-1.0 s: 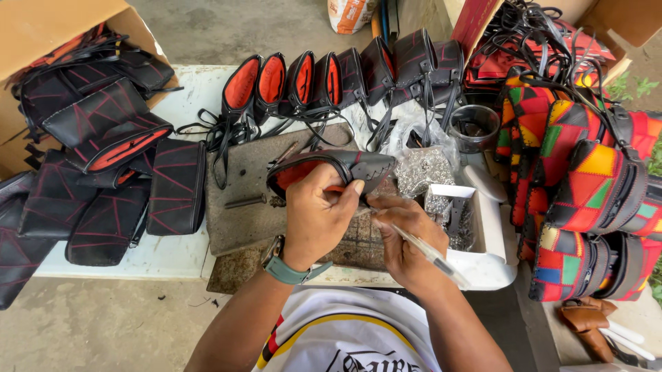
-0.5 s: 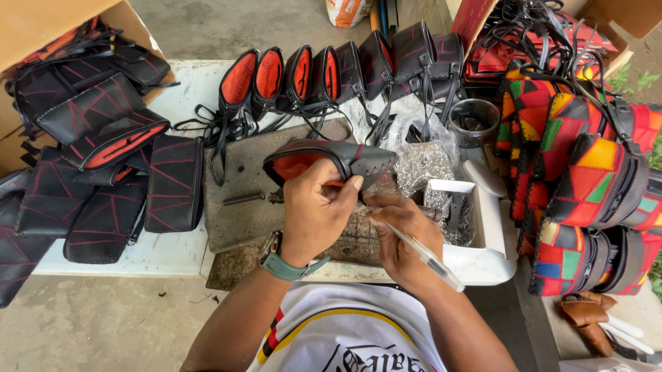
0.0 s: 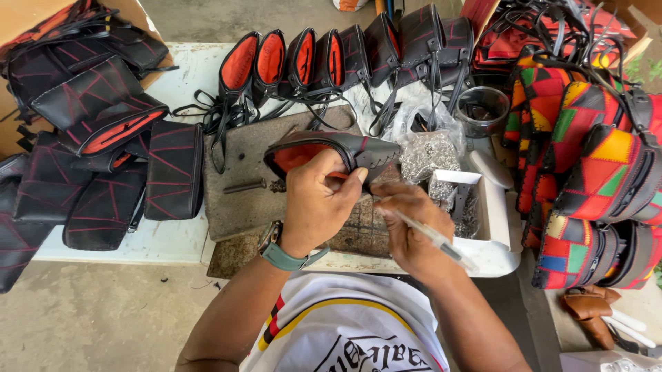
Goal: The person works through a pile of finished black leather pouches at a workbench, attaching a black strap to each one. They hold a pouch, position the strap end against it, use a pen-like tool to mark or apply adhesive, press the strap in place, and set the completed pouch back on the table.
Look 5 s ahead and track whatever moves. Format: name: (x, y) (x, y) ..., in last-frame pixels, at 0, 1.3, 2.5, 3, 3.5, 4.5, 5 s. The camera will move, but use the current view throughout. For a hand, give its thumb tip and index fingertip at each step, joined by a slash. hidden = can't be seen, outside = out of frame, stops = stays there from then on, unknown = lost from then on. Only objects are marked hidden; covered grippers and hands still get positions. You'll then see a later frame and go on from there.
black leather pouch with red stitching: (331, 155) (341, 163) (334, 167) (327, 214) (326, 223) (372, 211) (379, 216)
clear white pen: (426, 234) (428, 225) (375, 133) (455, 186) (434, 184) stops
grey square work slab: (259, 178) (259, 178) (259, 178) (259, 178) (259, 178) (281, 170) (286, 179)
left hand: (363, 170)/(353, 169) (366, 192)/(366, 185) (367, 178)/(365, 168) (305, 200)/(319, 203) (312, 207)/(295, 225) (221, 201)/(213, 191) (243, 243)/(237, 230)
right hand: (377, 202)/(385, 201) (387, 196)/(396, 193) (379, 180)/(389, 179) (449, 201)/(467, 192) (369, 241)/(346, 211) (406, 214)/(414, 193) (417, 223)/(431, 205)

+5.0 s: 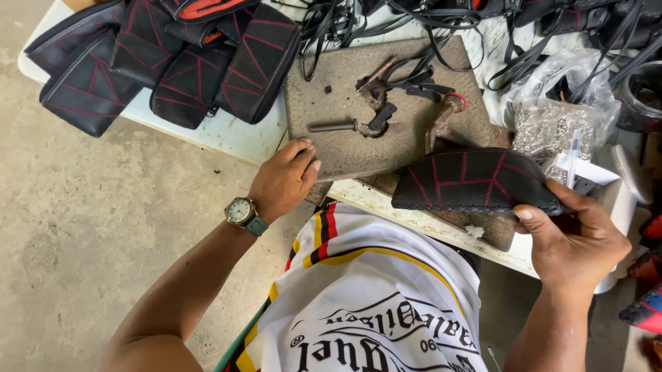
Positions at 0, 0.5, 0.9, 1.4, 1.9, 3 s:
black leather pouch with red stitching: (474, 183) (477, 190) (413, 236) (334, 245) (327, 245) (313, 221)
grey square work slab: (385, 109) (376, 124) (377, 129) stops
small thin metal punch: (376, 72) (376, 72) (376, 72) (376, 72) (365, 76) (358, 75)
left hand: (316, 164)/(313, 149) (322, 212)/(313, 172) (324, 155)/(321, 140) (367, 92)/(360, 85) (374, 100)/(370, 73) (373, 83)/(356, 84)
right hand: (521, 206)/(547, 192) (529, 209)/(552, 198) (443, 275)/(475, 246) (351, 287)/(358, 247) (344, 283)/(351, 243) (316, 260)/(325, 224)

